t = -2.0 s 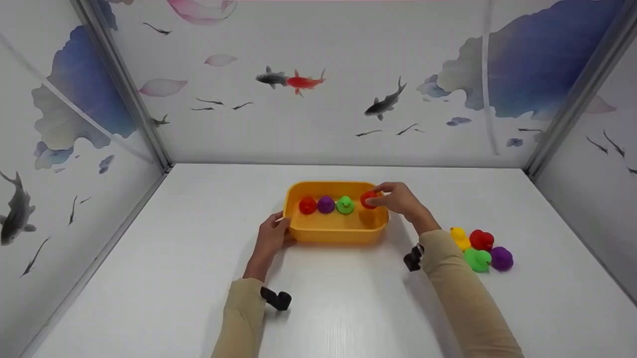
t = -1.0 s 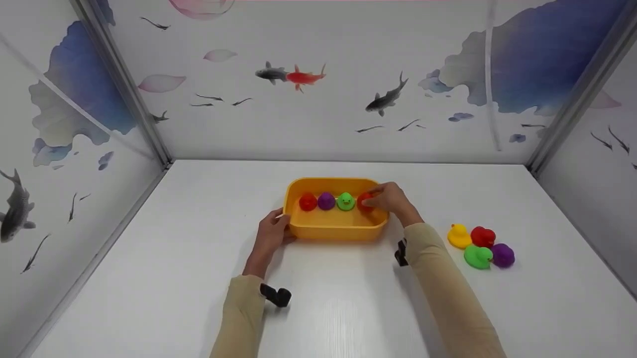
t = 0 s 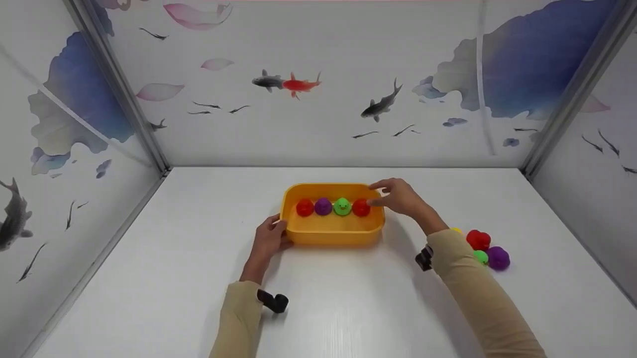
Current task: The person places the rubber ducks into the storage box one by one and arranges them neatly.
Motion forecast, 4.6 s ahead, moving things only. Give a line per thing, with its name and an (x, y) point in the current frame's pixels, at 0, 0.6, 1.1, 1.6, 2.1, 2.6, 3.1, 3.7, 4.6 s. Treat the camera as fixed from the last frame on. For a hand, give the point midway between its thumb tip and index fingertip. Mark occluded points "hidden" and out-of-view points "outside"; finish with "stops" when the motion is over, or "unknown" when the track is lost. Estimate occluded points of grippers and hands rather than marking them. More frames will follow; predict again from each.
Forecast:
red rubber duck: (479, 241) (479, 241) (479, 241) (479, 241) (479, 241) (479, 241) (479, 240) (478, 240) (475, 225)
right hand: (373, 196) (408, 204) (440, 203) (482, 206) (493, 222) (484, 237) (481, 237) (482, 237) (477, 223)

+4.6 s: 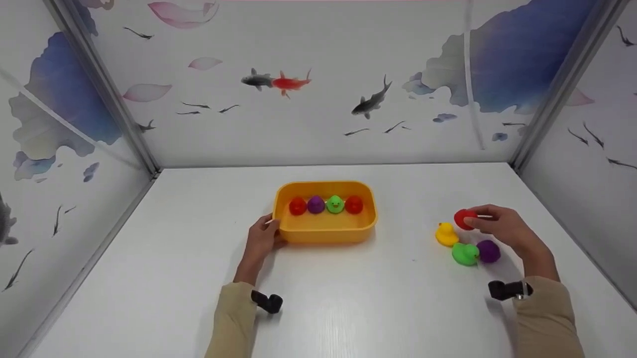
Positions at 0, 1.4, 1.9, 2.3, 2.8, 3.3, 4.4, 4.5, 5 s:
red rubber duck: (465, 219) (399, 180) (368, 179) (344, 190) (329, 203) (312, 212) (296, 222) stops
right hand: (468, 217) (402, 176) (370, 178) (344, 190) (329, 202) (313, 211) (297, 220) (296, 220) (309, 211)

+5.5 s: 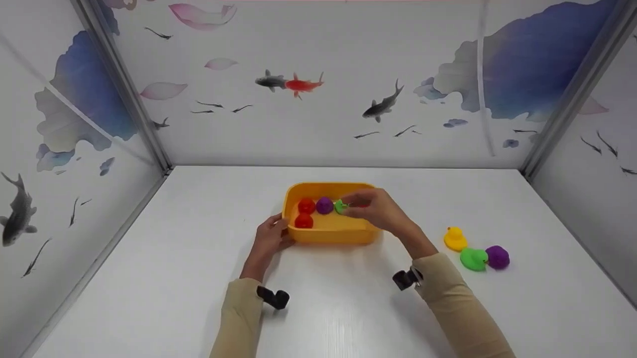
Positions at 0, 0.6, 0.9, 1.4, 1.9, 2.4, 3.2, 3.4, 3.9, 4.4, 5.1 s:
yellow rubber duck: (456, 240) (456, 240) (456, 240) (456, 240) (456, 240) (456, 240) (455, 238) (454, 237) (447, 221) (440, 214) (421, 209)
right hand: (347, 208) (376, 210) (413, 199) (459, 203) (457, 220) (455, 228) (455, 233) (453, 232) (447, 216) (440, 210) (422, 205)

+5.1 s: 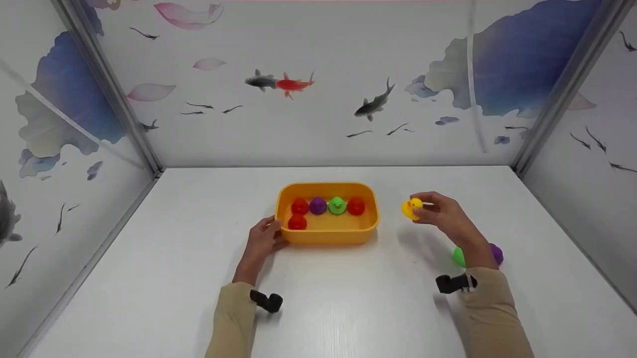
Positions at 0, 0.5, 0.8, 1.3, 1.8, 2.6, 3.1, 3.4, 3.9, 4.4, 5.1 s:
yellow rubber duck: (413, 208) (403, 211) (397, 210) (377, 206) (352, 196) (323, 205) (320, 217) stops
right hand: (414, 204) (403, 205) (396, 204) (378, 201) (354, 192) (326, 202) (322, 214) (321, 218) (321, 219) (324, 215) (355, 210)

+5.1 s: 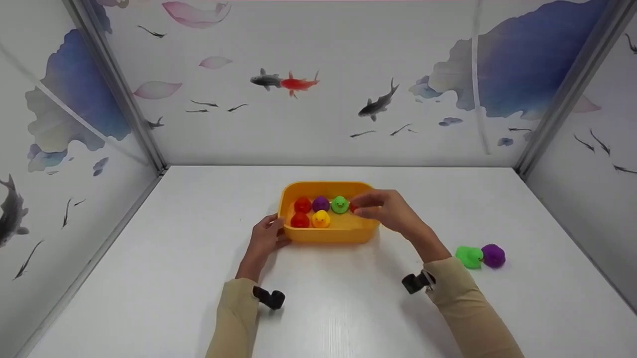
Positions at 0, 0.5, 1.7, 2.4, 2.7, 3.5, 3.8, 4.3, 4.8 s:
purple rubber duck: (493, 256) (493, 256) (493, 256) (492, 256) (492, 255) (489, 233) (475, 227) (448, 215) (416, 209)
right hand: (358, 208) (388, 214) (492, 231) (496, 252) (494, 252) (489, 230) (478, 224) (452, 212) (420, 204)

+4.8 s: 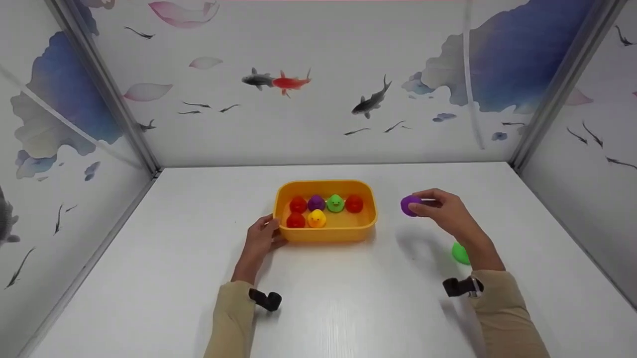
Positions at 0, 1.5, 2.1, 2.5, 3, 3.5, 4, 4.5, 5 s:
purple rubber duck: (411, 206) (339, 209) (335, 218) stops
right hand: (415, 201) (341, 208) (336, 217) (337, 216) (353, 210) (393, 212) (432, 211) (465, 220) (469, 239)

